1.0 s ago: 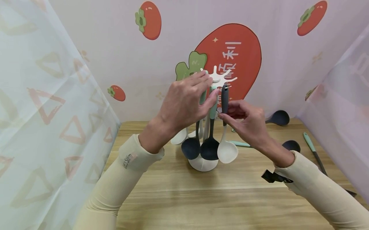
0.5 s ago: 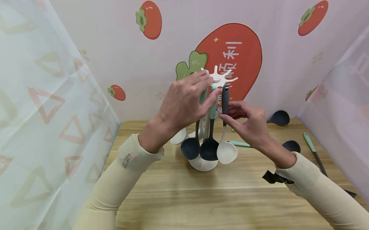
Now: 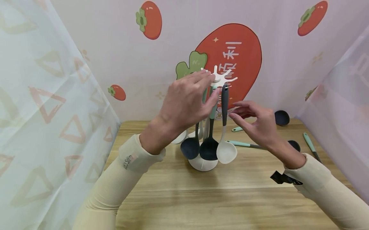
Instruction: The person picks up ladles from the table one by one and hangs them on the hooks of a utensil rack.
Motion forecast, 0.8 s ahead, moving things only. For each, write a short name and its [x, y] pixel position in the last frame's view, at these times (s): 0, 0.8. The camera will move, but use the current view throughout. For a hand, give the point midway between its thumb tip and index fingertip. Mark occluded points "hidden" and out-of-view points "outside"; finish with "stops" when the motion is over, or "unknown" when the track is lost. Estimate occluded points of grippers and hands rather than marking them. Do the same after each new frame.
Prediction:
right hand: [231, 111] [245, 110]

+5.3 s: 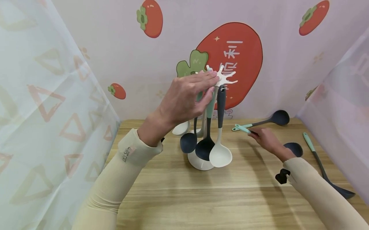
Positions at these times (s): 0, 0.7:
dark ladle with mint handle: [265, 139] [278, 132]
right hand: [246, 133] [267, 121]

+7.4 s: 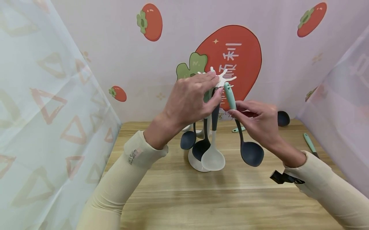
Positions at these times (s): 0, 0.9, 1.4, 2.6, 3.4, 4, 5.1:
dark ladle with mint handle: [239, 125] [226, 123] [222, 123] stops
right hand: [229, 109] [221, 108] [219, 109] [219, 112] [238, 111] [262, 108] [303, 125]

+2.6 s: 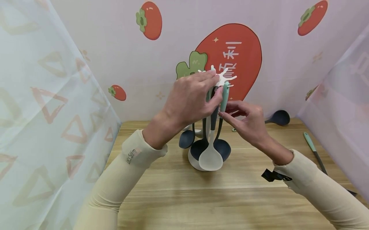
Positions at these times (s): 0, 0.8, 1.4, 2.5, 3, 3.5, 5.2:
right hand: [219, 111] [238, 110] [262, 107] [303, 124] unknown

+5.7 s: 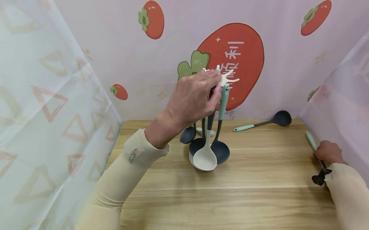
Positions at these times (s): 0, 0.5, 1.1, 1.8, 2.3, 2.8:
dark ladle with mint handle: hidden [324, 162] [326, 162] [325, 156] [317, 146] [302, 135]

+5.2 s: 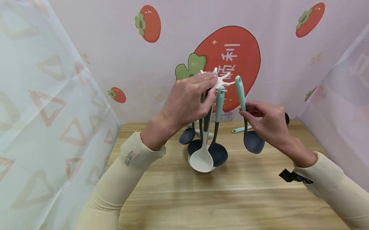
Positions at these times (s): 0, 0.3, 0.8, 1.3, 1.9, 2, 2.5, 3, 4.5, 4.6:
dark ladle with mint handle: [245, 116] [242, 116] [235, 117] [228, 116] [223, 116] stops
right hand: [239, 110] [237, 110] [230, 111] [224, 111] [220, 112] [220, 112] [220, 113] [234, 111] [247, 127] [247, 127]

